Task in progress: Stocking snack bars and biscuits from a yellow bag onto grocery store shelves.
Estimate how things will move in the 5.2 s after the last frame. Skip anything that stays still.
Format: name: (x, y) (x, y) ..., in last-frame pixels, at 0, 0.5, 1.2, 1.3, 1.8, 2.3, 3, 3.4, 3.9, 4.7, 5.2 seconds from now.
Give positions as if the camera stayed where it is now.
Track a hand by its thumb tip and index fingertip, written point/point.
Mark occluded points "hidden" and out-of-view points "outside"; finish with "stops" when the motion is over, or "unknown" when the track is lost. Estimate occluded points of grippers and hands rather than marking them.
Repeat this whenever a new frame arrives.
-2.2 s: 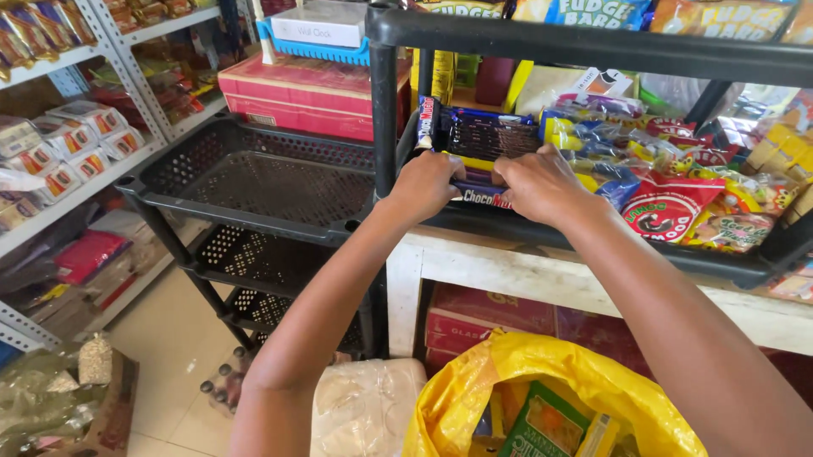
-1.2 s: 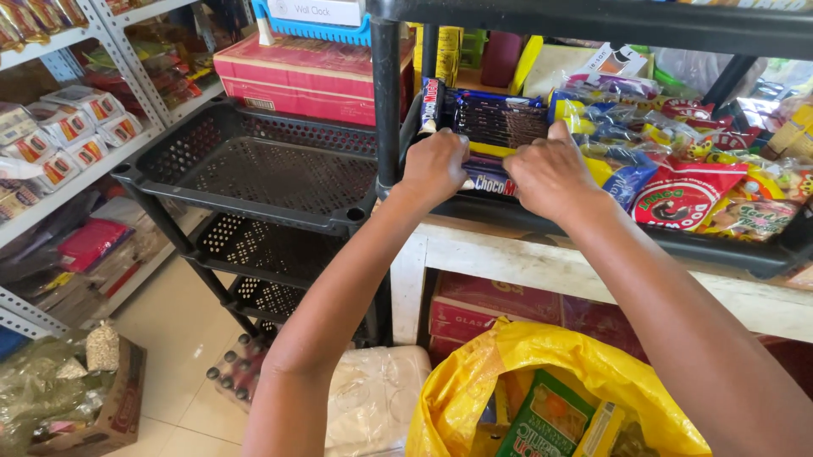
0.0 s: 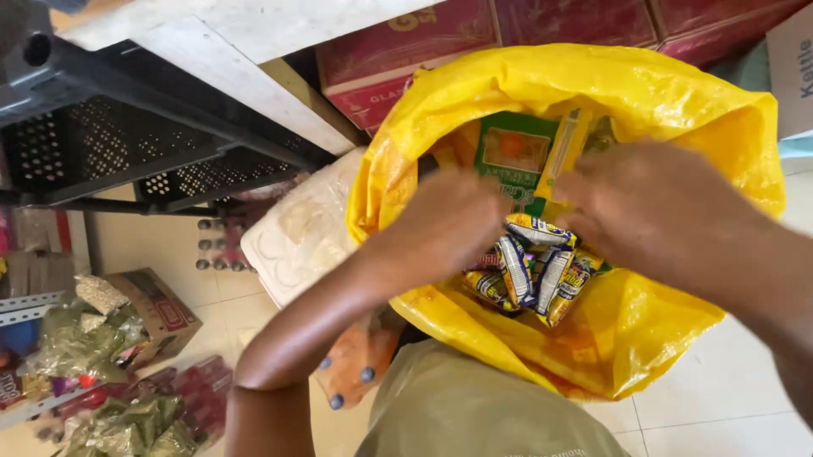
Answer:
purple Choco Mucho bar: hidden (496, 249) (496, 249) (499, 248) (489, 245) (545, 190) (343, 59) outside outside outside outside
bunch of yellow and blue snack packets: (533, 264) (543, 260) (540, 143) (560, 147) (531, 187) (532, 196) stops
left hand: (489, 230)/(482, 224) (515, 300)/(523, 285) (515, 183)/(535, 132) (536, 172)/(558, 132) (520, 192)/(541, 168) (491, 198)/(502, 195) (342, 131)/(317, 52) outside outside outside (506, 168)/(494, 146)
right hand: (566, 223)/(571, 201) (591, 314)/(586, 312) (548, 264)/(551, 264) (520, 284)/(513, 282) (516, 274)/(519, 270) (603, 160)/(594, 165) outside outside outside outside (609, 170)/(621, 141)

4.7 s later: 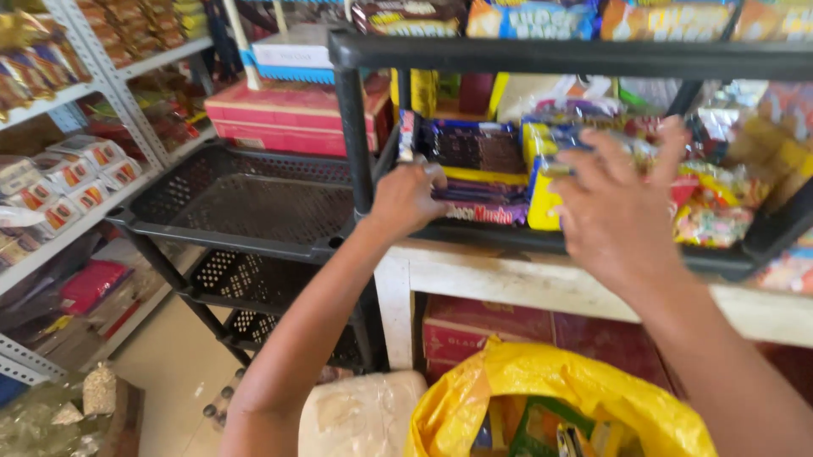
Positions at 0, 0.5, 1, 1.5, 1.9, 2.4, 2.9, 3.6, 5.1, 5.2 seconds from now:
purple Choco Mucho bar: (478, 213) (462, 219) stops
blue Choco Mucho bar: outside outside outside outside outside (568, 385) (471, 211) (467, 208) (464, 220) (464, 221)
left hand: (450, 209)/(438, 190) (589, 428)/(582, 410) outside outside outside (522, 385)/(528, 358) (439, 222)/(441, 200) (443, 222)/(444, 196) (436, 223)/(429, 202) (439, 225)/(430, 204)
right hand: (569, 212)/(560, 194) outside/(671, 442) outside outside outside (611, 421)/(610, 392) (513, 223)/(515, 213) (505, 218)/(501, 209) (493, 229)/(489, 217) (495, 230)/(488, 217)

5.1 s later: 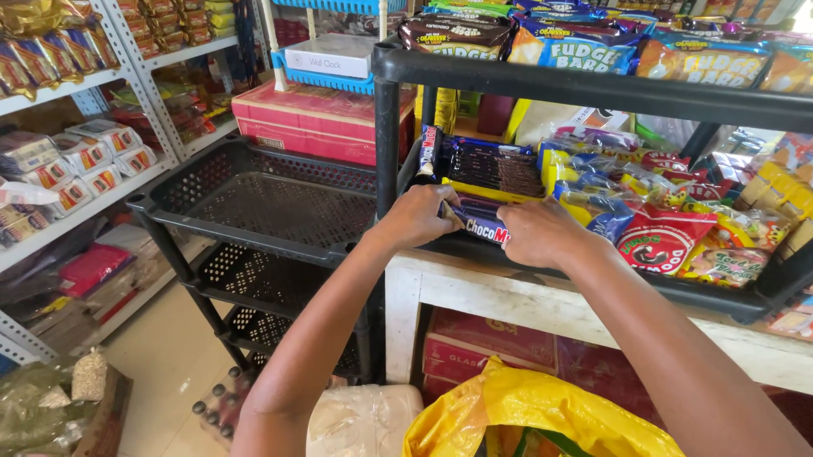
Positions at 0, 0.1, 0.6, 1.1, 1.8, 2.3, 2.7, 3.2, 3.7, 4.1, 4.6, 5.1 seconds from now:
blue Choco Mucho bar: (489, 227) (489, 228) (491, 227) (485, 225) (511, 162) (550, 178) (556, 189) (560, 188) (564, 189) (574, 192) (528, 151) (492, 146)
blue Choco Mucho bar: (428, 150) (428, 150) (428, 150) (428, 150) hidden hidden hidden (451, 100) (450, 138) (454, 136) hidden hidden
left hand: (460, 227)/(455, 206) (464, 230)/(455, 208) (449, 223)/(453, 208) (447, 215)/(450, 206) (438, 134)/(433, 118) (426, 133)/(420, 132) (428, 136)/(412, 124) (457, 123)/(434, 97) (485, 156)/(500, 130) (487, 135)/(508, 118) (498, 91)/(507, 107) (455, 126)/(458, 122)
right hand: (517, 239)/(512, 227) (518, 240)/(511, 227) (508, 250)/(504, 217) (511, 245)/(517, 227) (512, 195)/(529, 188) (546, 207)/(566, 196) (554, 217)/(573, 204) (563, 217)/(579, 203) (568, 217)/(579, 201) (582, 220)/(597, 204) (545, 182)/(556, 168) (534, 155)/(550, 132)

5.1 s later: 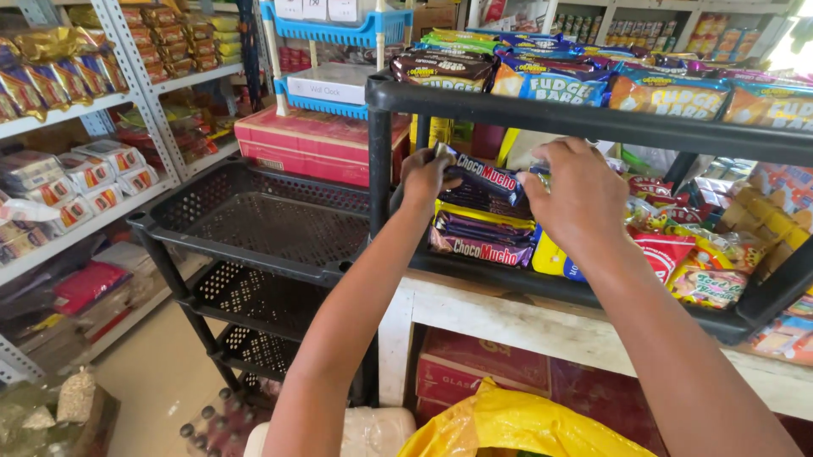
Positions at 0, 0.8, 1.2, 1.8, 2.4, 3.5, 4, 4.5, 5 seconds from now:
blue Choco Mucho bar: hidden hidden outside outside outside outside outside (555, 422) (479, 254)
blue Choco Mucho bar: hidden hidden hidden hidden hidden outside outside outside (489, 362)
left hand: (449, 156)/(452, 153) (461, 177)/(454, 172) unknown
right hand: (524, 181)/(538, 159) (567, 403)/(569, 391) outside/(628, 447) outside outside outside outside outside/(570, 427) (501, 288)/(516, 252)

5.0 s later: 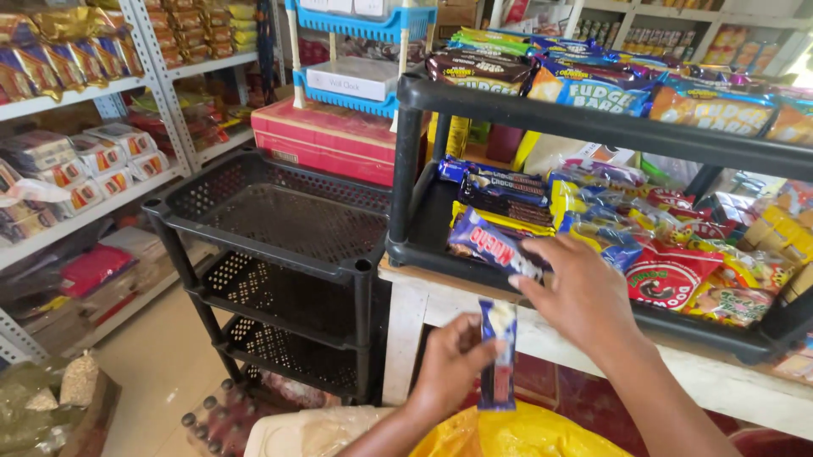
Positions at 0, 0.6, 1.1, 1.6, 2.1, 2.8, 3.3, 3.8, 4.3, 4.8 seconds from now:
blue Choco Mucho bar: (495, 248) (494, 171) (506, 182) (500, 172) (506, 175) (502, 176) (501, 185) (507, 187) hidden hidden
blue Choco Mucho bar: (497, 354) (471, 246) (489, 220) (465, 200) (502, 184) (504, 184) (502, 196) (508, 197) hidden hidden
left hand: (503, 348)/(500, 330) (472, 226)/(465, 221) (485, 192)/(488, 186) (462, 176)/(471, 181) (547, 306)/(543, 298) (485, 174)/(478, 170) (485, 185)/(481, 186) (484, 192)/(473, 190) (569, 377)/(575, 359) outside
right hand: (514, 283)/(528, 248) (496, 191)/(510, 176) (498, 171)/(519, 167) (510, 190)/(497, 170) (503, 192)/(509, 180) (532, 207)/(534, 186) (529, 210)/(529, 194) (541, 196)/(530, 192) (612, 380)/(616, 354) outside

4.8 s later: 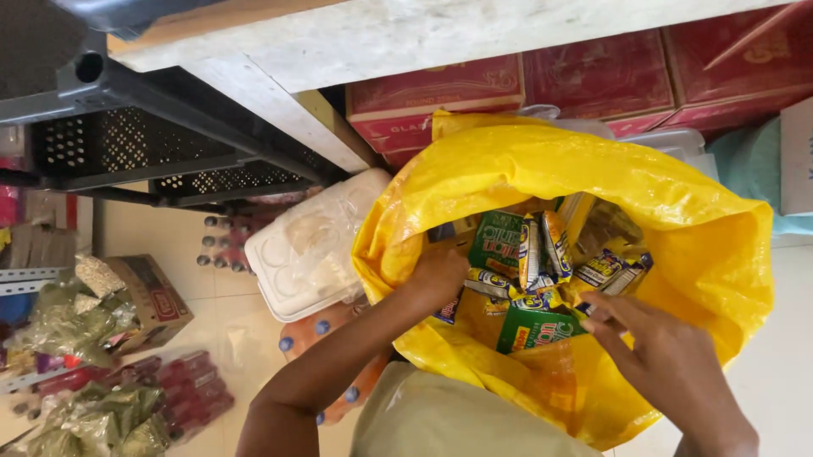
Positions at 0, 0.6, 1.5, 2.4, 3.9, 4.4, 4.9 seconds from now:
blue Choco Mucho bar: (448, 302) (454, 299) (585, 279) (368, 211) outside outside hidden
left hand: (452, 276)/(453, 273) (458, 266)/(461, 259) (498, 271)/(500, 246) (361, 190)/(338, 154) outside outside (518, 300)/(527, 297)
right hand: (591, 324)/(593, 297) (545, 352)/(539, 319) (634, 268)/(612, 256) (411, 241)/(420, 180) outside outside (630, 322)/(625, 297)

